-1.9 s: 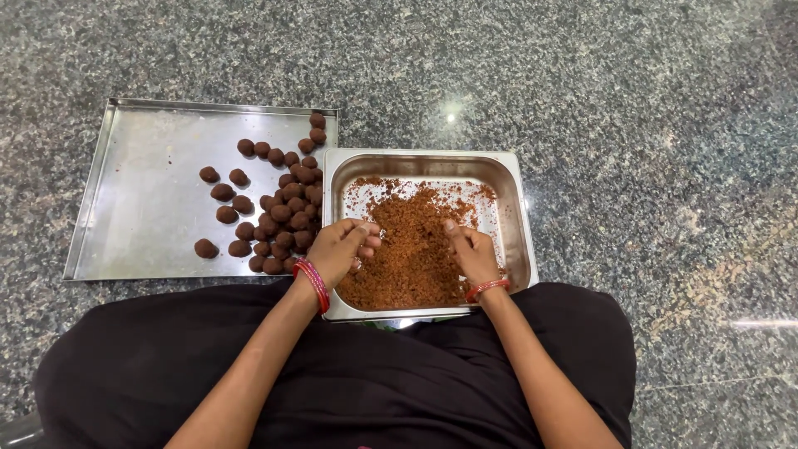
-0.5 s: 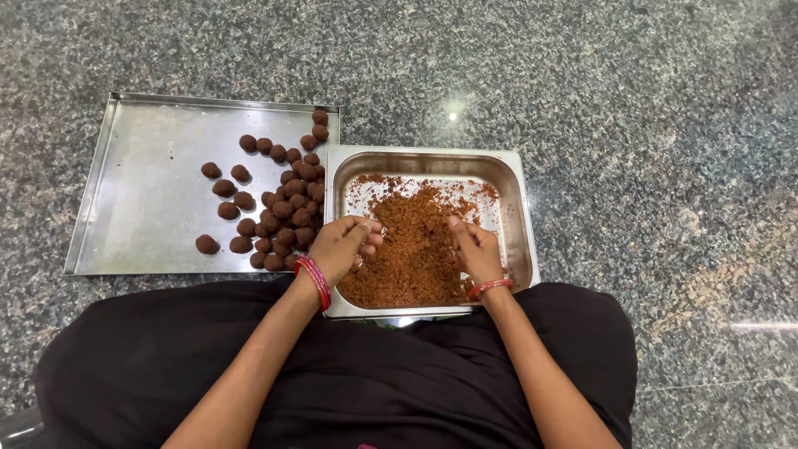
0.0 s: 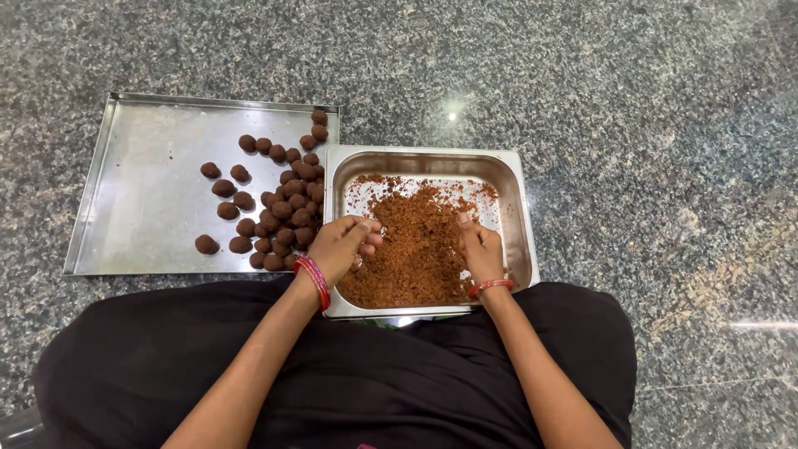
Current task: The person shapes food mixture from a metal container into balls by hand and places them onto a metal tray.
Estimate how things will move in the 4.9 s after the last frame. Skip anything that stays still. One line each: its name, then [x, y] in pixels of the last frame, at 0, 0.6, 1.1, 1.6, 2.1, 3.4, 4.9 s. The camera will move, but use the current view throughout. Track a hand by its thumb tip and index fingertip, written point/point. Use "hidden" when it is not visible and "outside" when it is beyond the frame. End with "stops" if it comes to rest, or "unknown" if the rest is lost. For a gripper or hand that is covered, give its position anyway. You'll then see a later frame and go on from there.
right hand: [464, 217]/[466, 250] [458, 219]/[458, 250] [456, 220]/[456, 251] [444, 227]/[449, 251] [445, 229]/[453, 254] [463, 226]/[463, 252] [455, 227]/[455, 253]

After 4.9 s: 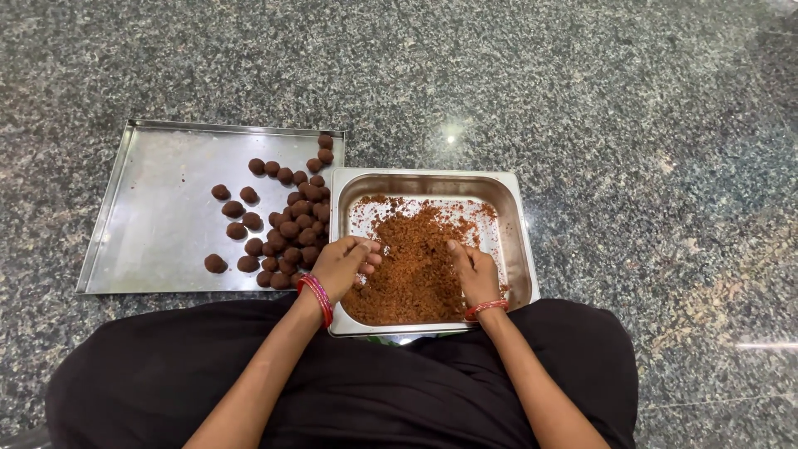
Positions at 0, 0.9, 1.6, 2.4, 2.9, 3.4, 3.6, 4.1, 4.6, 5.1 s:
right hand: [451, 244]/[452, 270] [449, 247]/[450, 270] [459, 246]/[461, 278] [436, 251]/[441, 274] [442, 247]/[443, 268] [450, 243]/[456, 277] [448, 243]/[446, 270] [447, 244]/[451, 277] [441, 249]/[448, 271] [449, 244]/[451, 272]

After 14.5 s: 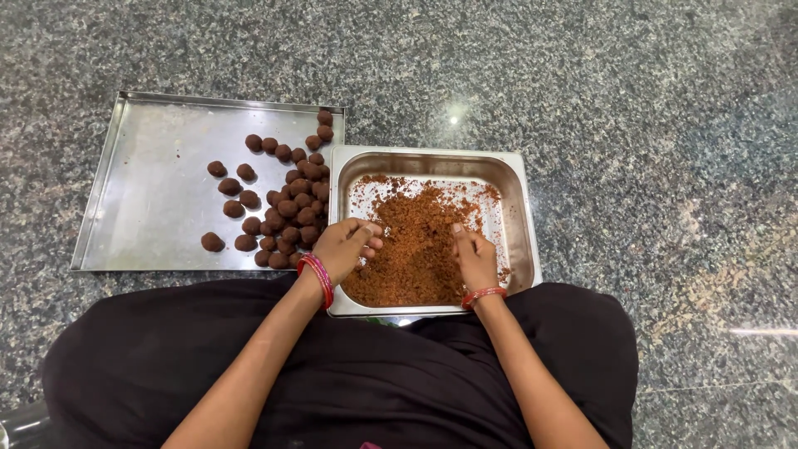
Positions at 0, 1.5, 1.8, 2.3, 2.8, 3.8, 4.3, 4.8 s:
right hand: [456, 227]/[457, 255] [466, 222]/[469, 256] [444, 231]/[443, 256] [462, 224]/[461, 254] [454, 225]/[454, 253] [452, 228]/[451, 255] [441, 231]/[445, 257] [455, 225]/[441, 239]

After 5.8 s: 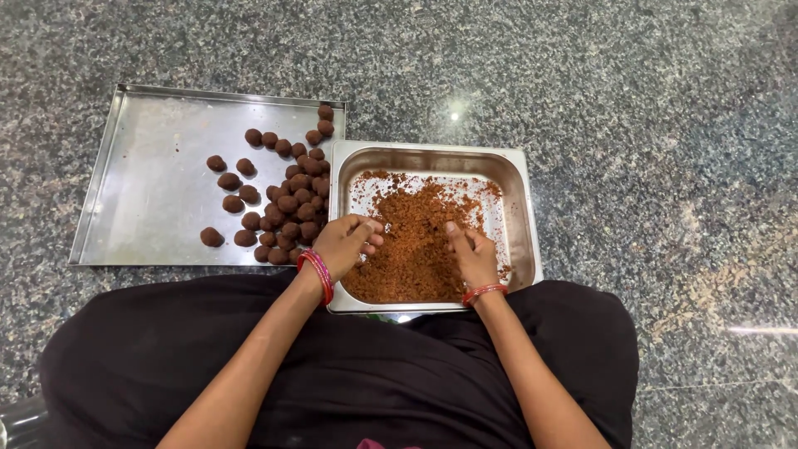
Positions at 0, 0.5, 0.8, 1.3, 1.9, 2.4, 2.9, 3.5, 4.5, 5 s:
right hand: [451, 226]/[453, 250] [453, 225]/[454, 245] [463, 218]/[456, 240] [460, 220]/[457, 247] [454, 225]/[451, 247] [454, 225]/[451, 243] [455, 221]/[450, 247] [459, 221]/[452, 245] [443, 232]/[435, 240] [449, 233]/[441, 226]

